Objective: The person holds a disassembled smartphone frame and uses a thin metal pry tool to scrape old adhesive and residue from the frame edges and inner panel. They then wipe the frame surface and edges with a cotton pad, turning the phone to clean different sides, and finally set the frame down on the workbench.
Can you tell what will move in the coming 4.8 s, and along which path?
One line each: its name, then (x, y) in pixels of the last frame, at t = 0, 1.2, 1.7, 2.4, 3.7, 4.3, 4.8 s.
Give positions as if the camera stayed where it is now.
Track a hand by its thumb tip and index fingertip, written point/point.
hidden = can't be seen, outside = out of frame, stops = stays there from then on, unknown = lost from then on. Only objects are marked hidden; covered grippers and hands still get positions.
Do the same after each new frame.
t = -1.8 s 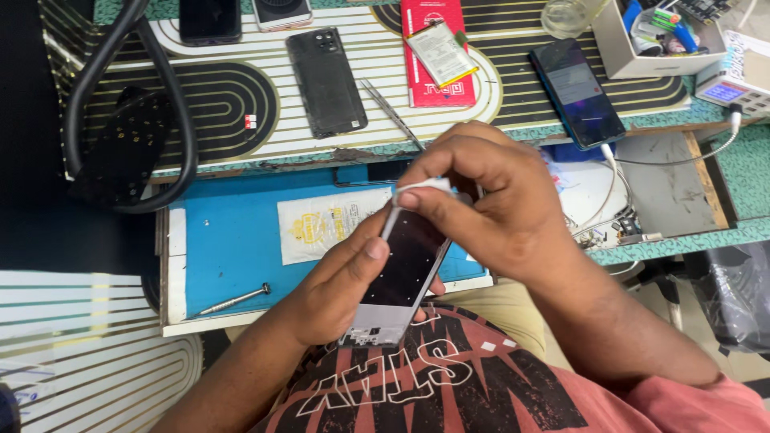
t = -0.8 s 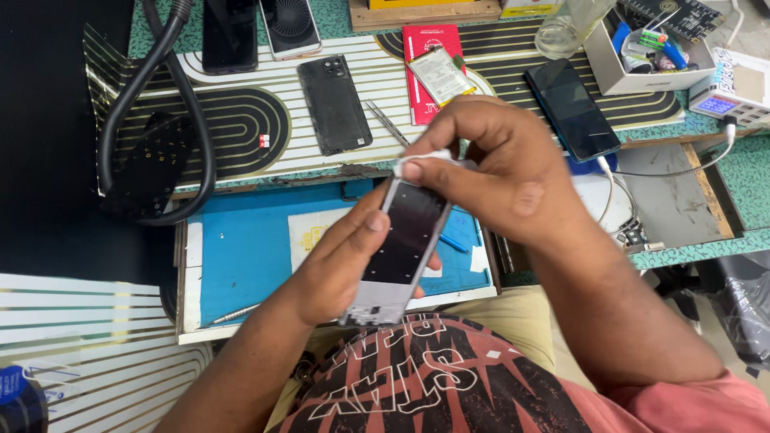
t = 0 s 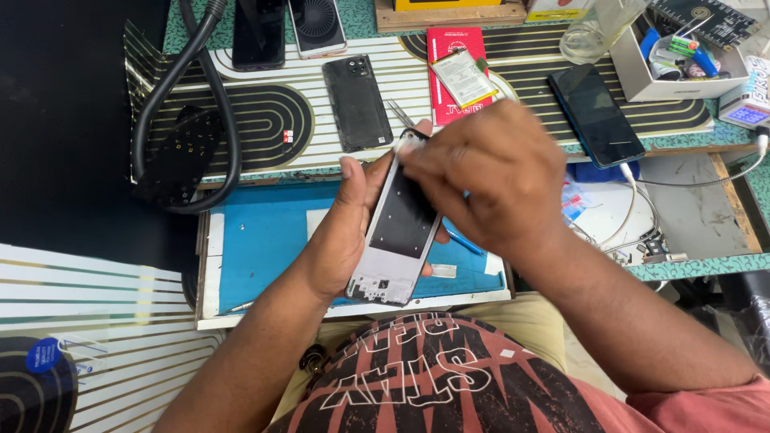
disassembled smartphone frame: (399, 221) (397, 137) (393, 139) (373, 151) (392, 128) (369, 101) (347, 97)
white cotton pad: (408, 147) (395, 72) (416, 86) (406, 188) (367, 167) (354, 183) (366, 204)
left hand: (341, 155)/(430, 141) (299, 48)/(427, 27) (351, 80)/(384, 21) (347, 94)/(381, 32) (355, 81)/(384, 21) (304, 54)/outside (282, 54)/outside
right hand: (415, 179)/(420, 175) (390, 93)/(408, 110) (445, 99)/(429, 99) (421, 189)/(403, 188) (389, 172)/(380, 177) (375, 202)/(362, 191) (396, 198)/(380, 198)

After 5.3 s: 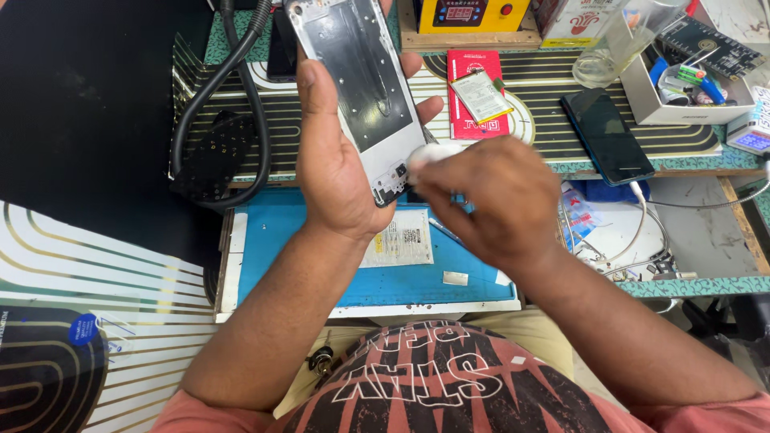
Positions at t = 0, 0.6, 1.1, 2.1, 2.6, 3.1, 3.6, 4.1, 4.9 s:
disassembled smartphone frame: (359, 96) (367, 103) (360, 99) (328, 101) (330, 105) (347, 114) (341, 113) (376, 127) (386, 126)
white cotton pad: (431, 156) (412, 165) (423, 156) (423, 147) (417, 172) (414, 159) (413, 176) (421, 138) (419, 140)
left hand: (307, 70)/(355, 24) (315, 100)/(338, 43) (307, 103)/(321, 39) (264, 123)/(308, 55) (267, 125)/(322, 63) (288, 123)/(326, 64) (294, 115)/(332, 52) (329, 119)/(360, 46) (350, 128)/(373, 46)
right hand: (423, 189)/(420, 177) (412, 180)/(405, 170) (416, 183)/(409, 177) (410, 180)/(415, 176) (410, 192)/(418, 189) (419, 164)/(428, 157) (419, 165)/(432, 158) (426, 140)/(446, 138) (420, 138)/(439, 138)

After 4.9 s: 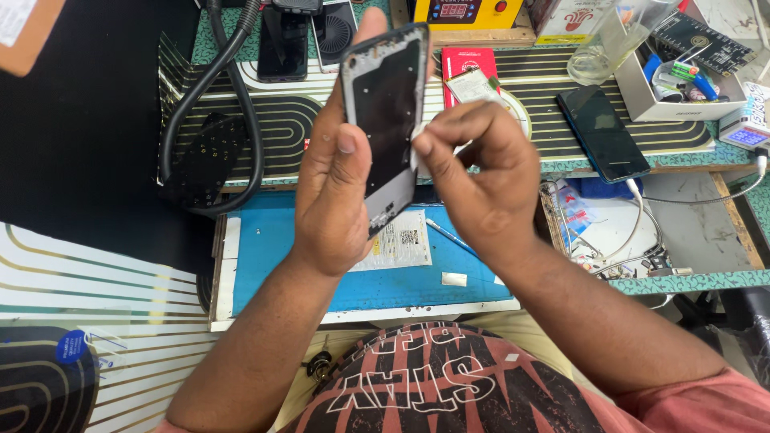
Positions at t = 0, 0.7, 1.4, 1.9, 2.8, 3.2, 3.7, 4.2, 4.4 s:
disassembled smartphone frame: (386, 130) (416, 148) (412, 153) (412, 176) (420, 152) (380, 170) (395, 186) (418, 210) (410, 202)
white cotton pad: (417, 142) (456, 116) (443, 141) (479, 117) (445, 133) (418, 200) (433, 177) (427, 144) (449, 147)
left hand: (351, 134)/(371, 47) (383, 157)/(399, 80) (391, 160)/(407, 89) (390, 165)/(417, 101) (403, 173)/(413, 97) (344, 124)/(390, 100) (352, 140)/(395, 99) (390, 169)/(431, 129) (383, 162)/(425, 121)
right hand: (419, 140)/(438, 139) (458, 105)/(468, 108) (450, 119)/(459, 119) (454, 96)/(483, 95) (449, 127)/(450, 133) (435, 201)/(440, 202) (442, 182)/(450, 167) (448, 153)/(450, 143) (446, 145)/(449, 138)

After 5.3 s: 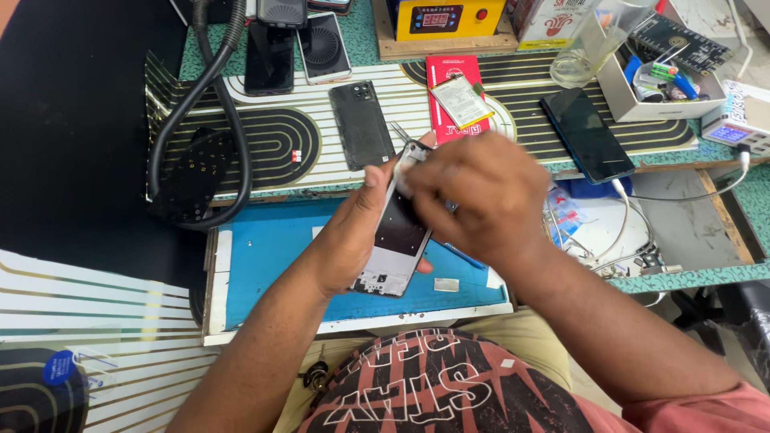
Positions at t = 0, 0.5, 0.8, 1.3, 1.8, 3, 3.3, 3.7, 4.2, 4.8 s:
disassembled smartphone frame: (401, 219) (398, 210) (397, 205) (387, 201) (390, 201) (381, 198) (395, 195) (390, 181) (351, 155) (342, 148)
white cotton pad: (404, 176) (367, 235) (367, 244) (426, 163) (366, 255) (426, 150) (388, 160) (379, 162) (357, 235) (385, 212)
left hand: (360, 166)/(423, 142) (321, 147)/(423, 145) (321, 141)/(422, 137) (327, 140)/(403, 130) (333, 139)/(413, 129) (339, 147)/(399, 117) (329, 137)/(417, 123) (296, 127)/(407, 112) (292, 110)/(333, 67) (285, 110)/(326, 59)
right hand: (421, 197)/(420, 192) (389, 212)/(379, 209) (390, 212)/(387, 210) (416, 197)/(421, 198) (392, 223)/(383, 225) (434, 150)/(433, 142) (396, 175)/(397, 171) (380, 170)/(385, 168) (383, 240)/(372, 235) (403, 211)/(398, 207)

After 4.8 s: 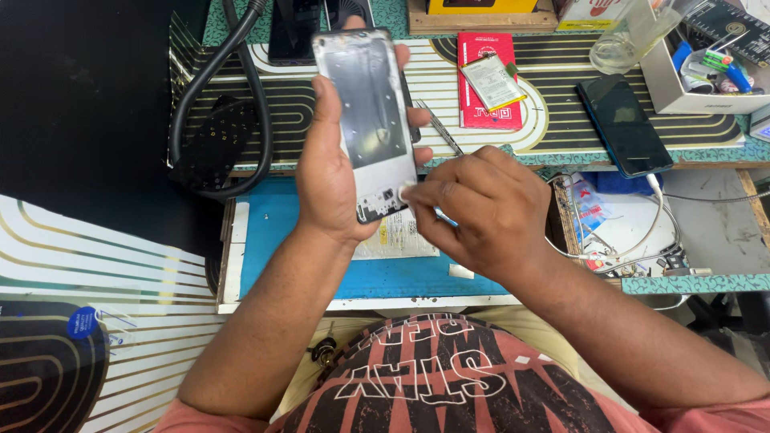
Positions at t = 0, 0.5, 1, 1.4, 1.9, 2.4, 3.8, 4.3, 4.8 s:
disassembled smartphone frame: (367, 124) (406, 151) (417, 165) (421, 174) (413, 183) (422, 203) (419, 190) (416, 203) (419, 210)
white cotton pad: (407, 194) (426, 117) (392, 202) (391, 218) (504, 121) (466, 145) (426, 198) (427, 200) (452, 156)
left hand: (312, 79)/(356, 27) (346, 100)/(406, 61) (335, 109)/(431, 80) (337, 120)/(444, 99) (402, 158)/(429, 98) (431, 174)/(432, 115) (421, 154)/(437, 110) (422, 167)/(444, 117) (428, 172)/(449, 119)
right hand: (424, 194)/(420, 189) (412, 131)/(416, 141) (397, 174)/(411, 177) (410, 204)/(401, 202) (506, 119)/(512, 114) (477, 154)/(483, 140) (435, 216)/(428, 213) (450, 199)/(444, 199) (458, 163)/(453, 172)

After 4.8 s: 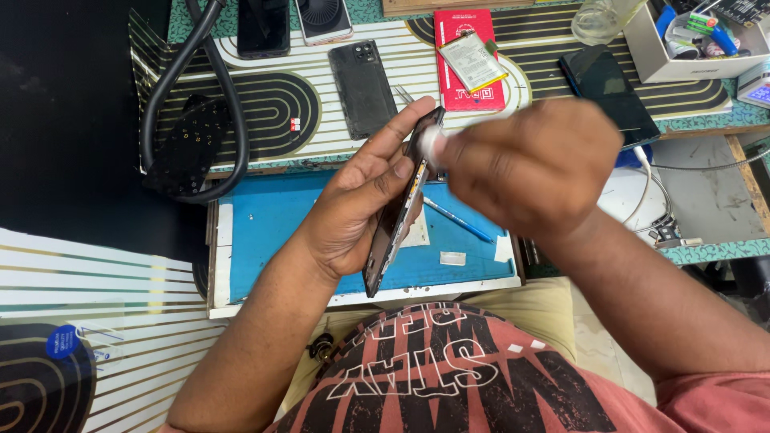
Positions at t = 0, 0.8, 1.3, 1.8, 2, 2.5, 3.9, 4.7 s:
disassembled smartphone frame: (403, 201) (408, 204) (405, 218) (391, 223) (395, 224) (392, 228) (392, 219) (394, 198)
white cotton pad: (431, 144) (450, 130) (447, 141) (438, 162) (442, 159) (439, 158) (441, 156) (432, 148)
left hand: (408, 162)/(428, 104) (418, 173)/(433, 108) (419, 178)/(445, 120) (421, 221)/(448, 125) (423, 228)/(443, 129) (424, 234)/(447, 139) (407, 177)/(424, 142) (401, 151)/(420, 136)
right hand: (438, 151)/(432, 161) (472, 134)/(471, 130) (465, 144)/(467, 137) (460, 167)/(456, 151) (465, 168)/(461, 154) (451, 164)/(447, 152) (459, 159)/(460, 148) (430, 164)/(427, 163)

